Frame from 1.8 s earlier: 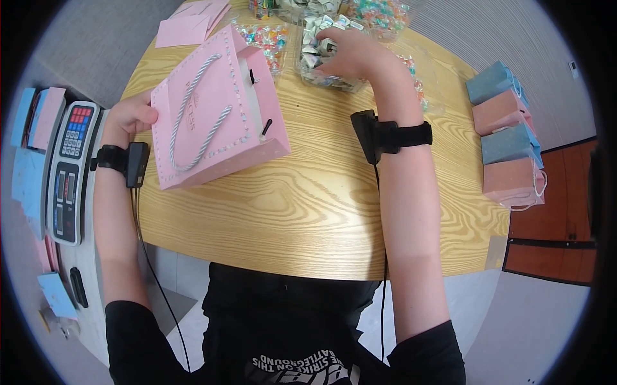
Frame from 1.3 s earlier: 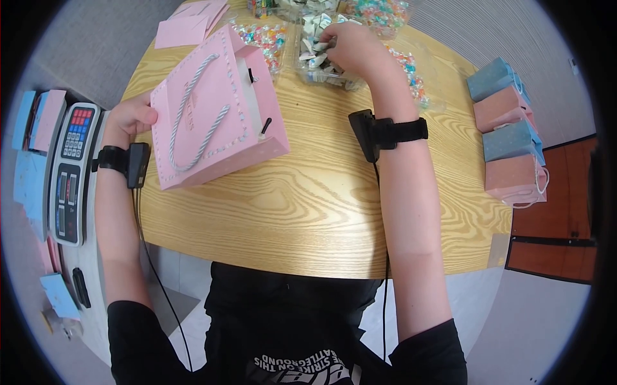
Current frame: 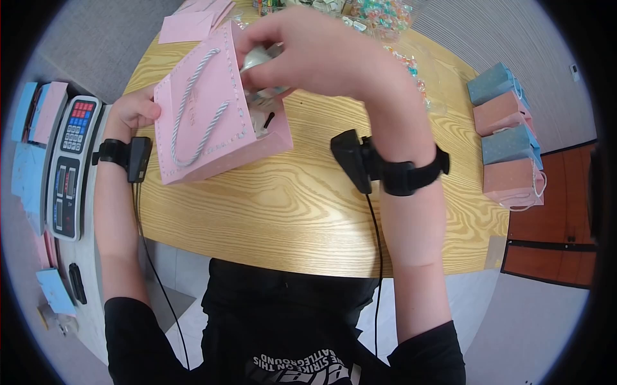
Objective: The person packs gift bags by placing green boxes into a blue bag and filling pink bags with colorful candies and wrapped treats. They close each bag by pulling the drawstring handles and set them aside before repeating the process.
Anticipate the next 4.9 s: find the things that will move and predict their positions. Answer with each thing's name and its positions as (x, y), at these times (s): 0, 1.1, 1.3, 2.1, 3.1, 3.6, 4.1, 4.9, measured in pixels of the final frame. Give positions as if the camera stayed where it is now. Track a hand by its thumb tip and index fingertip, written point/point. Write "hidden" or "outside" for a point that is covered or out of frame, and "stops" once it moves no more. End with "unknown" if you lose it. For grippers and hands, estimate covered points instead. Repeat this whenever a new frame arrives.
handful of white wrapped treats: hidden (327, 47) (327, 53) (348, 35) hidden hidden hidden hidden
right hand: (252, 70)/(238, 64) (319, 58)/(329, 30) (317, 71)/(322, 46) (341, 43)/(342, 26) (210, 124)/(196, 105) (297, 35)/(288, 23) (315, 63)/(323, 29) (315, 65)/(312, 43)

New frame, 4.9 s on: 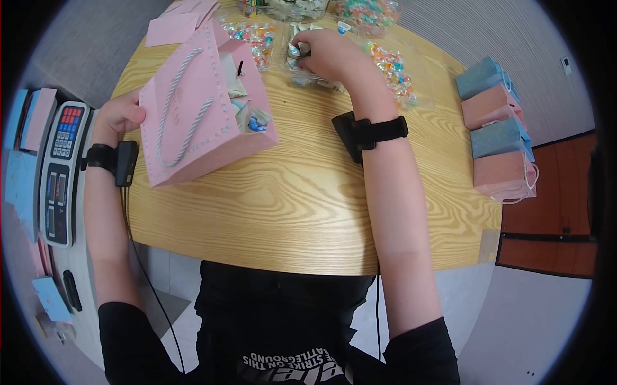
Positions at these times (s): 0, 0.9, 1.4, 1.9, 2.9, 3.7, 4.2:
handful of white wrapped treats: (303, 51) (286, 24) (230, 79) hidden hidden hidden hidden
handful of white wrapped treats: hidden hidden hidden hidden (308, 50) (325, 33) (325, 23)
right hand: (299, 64)/(295, 42) (289, 38)/(278, 26) (219, 109)/(206, 92) (223, 119)/(217, 118) (304, 73)/(301, 34) (324, 39)/(323, 27) (320, 30)/(321, 20)

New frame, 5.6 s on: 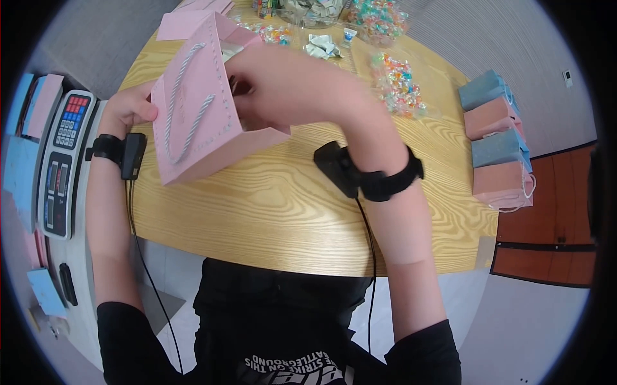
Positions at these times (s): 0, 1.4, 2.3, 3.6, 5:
handful of white wrapped treats: hidden (327, 68) (328, 70) (317, 64) (239, 55)
right hand: (224, 111)/(224, 105) (345, 65)/(332, 62) (328, 89)/(328, 62) (317, 80)/(307, 55) (218, 70)/(211, 43)

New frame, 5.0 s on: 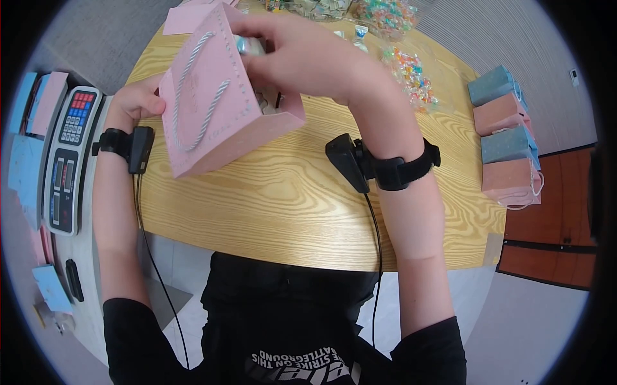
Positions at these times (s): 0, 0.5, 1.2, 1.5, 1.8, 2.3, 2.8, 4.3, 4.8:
pink gift bag with rope handles: (222, 98) (215, 96) (213, 94) (227, 93) (225, 92) (231, 91) (293, 118) (454, 101) (466, 88)
left hand: (157, 107)/(196, 80) (157, 110)/(195, 82) (178, 132)/(201, 88) (193, 136)/(208, 93) (191, 126)/(204, 81) (192, 115)/outside unknown
right hand: (229, 61)/(221, 35) (240, 89)/(230, 78) (261, 20)/outside (267, 41)/(286, 32) (254, 38)/(256, 55) (244, 6)/outside (172, 126)/outside unknown

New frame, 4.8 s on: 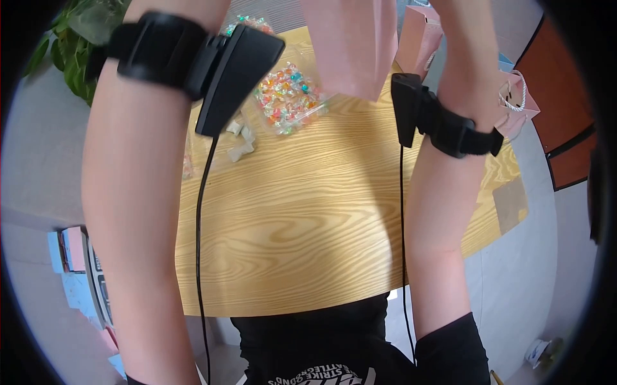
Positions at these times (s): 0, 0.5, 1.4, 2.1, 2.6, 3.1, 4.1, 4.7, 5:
pink gift bag with rope handles: (315, 69) (359, 42) (351, 39) (345, 34) stops

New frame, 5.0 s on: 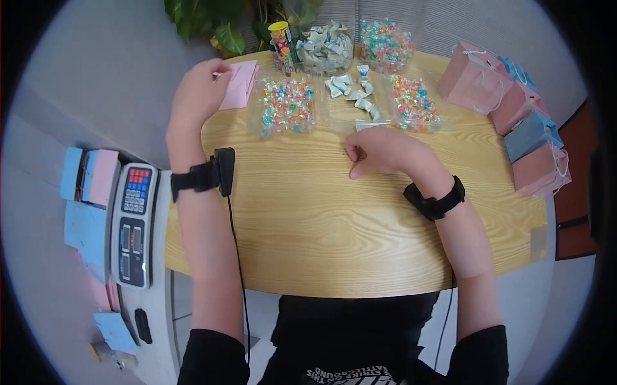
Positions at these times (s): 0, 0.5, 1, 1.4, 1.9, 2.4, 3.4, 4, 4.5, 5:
pink gift bag with rope handles: (235, 85) (230, 86) (208, 78) (343, 80) (352, 49) (290, 58) (296, 45) (340, 72) (328, 90) (309, 125)
left hand: (228, 74)/(226, 67) (244, 107)/(235, 82) (207, 90)/(208, 82) (322, 109)/(339, 104) (322, 55)/(291, 18) (249, 57)/(260, 50) (232, 46)/(253, 39) (278, 47)/(300, 39) (295, 48)/(328, 50) (246, 107)/(273, 99)
right hand: (356, 175)/(363, 159) (357, 176)/(363, 157) (350, 174)/(348, 150) (375, 83)/(380, 50) (391, 51)/(384, 43) (317, 50)/(340, 67) (366, 21)/(353, 31) (351, 127)/(352, 101) (298, 111)/(293, 87) (345, 146)/(332, 119)

